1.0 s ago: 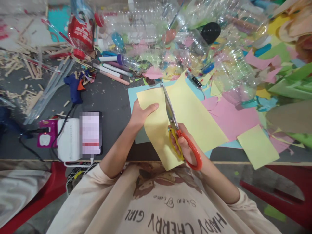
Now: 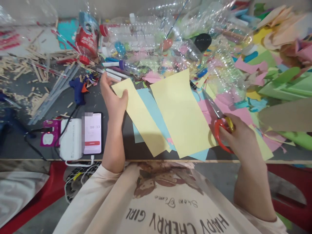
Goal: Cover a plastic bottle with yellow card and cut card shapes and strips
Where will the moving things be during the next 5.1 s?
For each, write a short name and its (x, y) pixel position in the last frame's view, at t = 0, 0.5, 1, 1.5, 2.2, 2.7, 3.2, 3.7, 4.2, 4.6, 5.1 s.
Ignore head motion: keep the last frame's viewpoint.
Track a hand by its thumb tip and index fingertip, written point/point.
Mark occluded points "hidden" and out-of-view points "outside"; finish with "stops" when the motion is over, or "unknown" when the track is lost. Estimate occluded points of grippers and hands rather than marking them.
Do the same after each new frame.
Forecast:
wide yellow card sheet: (180, 114) (178, 114) (183, 119) (186, 106) (188, 110) (195, 105) (193, 100) (192, 96) (193, 92) (191, 95) (188, 94)
clear plastic bottle with green cap: (227, 75) (227, 75) (227, 75) (227, 75) (180, 91) (164, 91) (165, 90) (167, 88) (173, 81) (171, 79) (168, 82)
right hand: (218, 126)/(219, 117) (191, 127)/(198, 114) (213, 121)/(205, 113) (218, 79)/(243, 59) (188, 99)/(189, 76) (172, 101)/(159, 96) (175, 103)/(176, 90) (170, 106)/(173, 88) (175, 103)/(183, 81) unknown

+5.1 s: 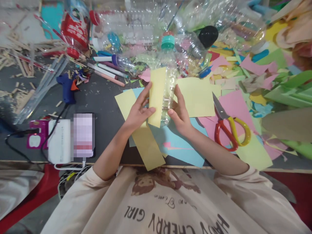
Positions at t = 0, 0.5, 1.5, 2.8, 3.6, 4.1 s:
wide yellow card sheet: (188, 96) (187, 97) (192, 105) stops
clear plastic bottle with green cap: (166, 84) (166, 85) (166, 88) (164, 95) (163, 95) (160, 95)
left hand: (156, 110)/(153, 82) (158, 109)/(155, 83) (157, 111)/(156, 86) (165, 124)/(165, 95) (165, 122)/(163, 94) (163, 121)/(161, 93)
right hand: (167, 112)/(178, 84) (167, 112)/(177, 85) (168, 114)/(174, 90) (165, 116)/(172, 87) (163, 117)/(164, 93) (163, 117)/(156, 110)

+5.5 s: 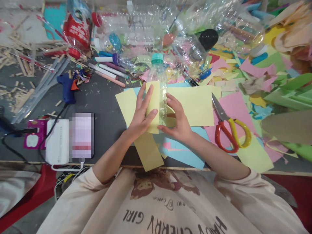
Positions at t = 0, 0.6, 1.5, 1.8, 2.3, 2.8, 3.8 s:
wide yellow card sheet: (185, 104) (186, 105) (185, 103) (185, 102) (172, 95) (157, 111) (158, 106)
clear plastic bottle with green cap: (157, 96) (157, 96) (156, 96) (153, 98) (149, 97) (153, 94) (153, 95)
left hand: (157, 112)/(153, 86) (157, 112)/(152, 85) (153, 106)/(147, 82) (153, 105)/(161, 99) (153, 108)/(157, 97) (150, 108)/(156, 97) (157, 111)/(151, 97)
right hand: (156, 130)/(165, 99) (160, 122)/(159, 99) (160, 124)/(153, 111) (162, 125)/(155, 112) (162, 125)/(154, 114) (163, 118)/(158, 113) (162, 122)/(164, 101)

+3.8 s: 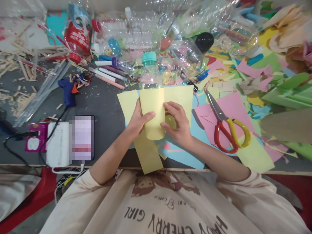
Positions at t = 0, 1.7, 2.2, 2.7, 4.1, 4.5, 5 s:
wide yellow card sheet: (157, 107) (159, 122) (165, 117) (166, 117) (167, 122) (167, 122) (167, 126)
clear plastic bottle with green cap: (152, 98) (158, 106) (165, 104) (167, 104) (166, 107) (168, 107) (162, 113)
left hand: (156, 113)/(150, 99) (159, 116)/(158, 100) (173, 135)/(150, 92) (174, 140)/(155, 93) (167, 136)/(170, 111) (161, 133)/(157, 108) (154, 121)/(147, 92)
right hand: (161, 123)/(162, 103) (164, 121)/(157, 102) (167, 119)/(164, 98) (170, 118)/(161, 99) (168, 113)/(162, 105) (165, 113)/(162, 107) (168, 113)/(155, 116)

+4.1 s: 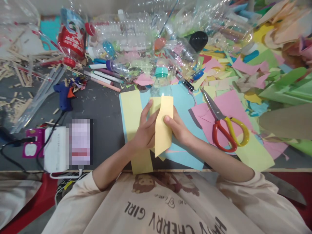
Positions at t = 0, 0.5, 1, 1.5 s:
clear plastic bottle with green cap: (161, 108) (163, 108) (158, 114) (160, 114)
left hand: (163, 138)/(164, 112) (157, 135)/(150, 110) (150, 123)/(141, 94) (161, 142)/(170, 117)
right hand: (163, 114)/(158, 106) (160, 115)/(158, 108) (163, 115)/(152, 118) (164, 108)/(153, 121)

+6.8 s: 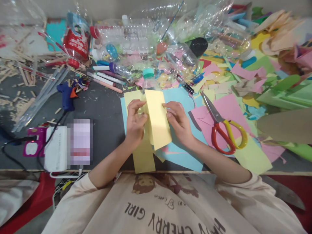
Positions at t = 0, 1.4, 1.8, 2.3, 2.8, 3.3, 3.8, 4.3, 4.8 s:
wide yellow card sheet: (157, 119) (172, 100) (172, 99) (171, 99) (171, 99) (181, 97) (183, 95) (182, 96) (181, 97)
clear plastic bottle with green cap: (154, 108) (169, 110) (171, 110) (171, 111) (172, 111) (180, 111) stops
blue glue gun with orange trigger: (66, 94) (66, 94) (66, 94) (66, 94) (66, 89) (73, 73) (130, 104) (136, 109) (136, 108)
left hand: (148, 111)/(145, 105) (170, 129)/(169, 103) (175, 135)/(169, 103) (145, 115)/(146, 89) (89, 92)/(72, 91) (90, 91)/(77, 79) (132, 112)/(126, 105) (132, 115)/(129, 111) (130, 114)/(128, 111)
right hand: (167, 113)/(160, 108) (179, 110)/(160, 104) (178, 101)/(162, 100) (176, 104)/(162, 102) (176, 103)/(164, 101) (186, 99)/(173, 99) (189, 97)/(176, 96) (189, 98)/(174, 96) (187, 100)/(172, 99)

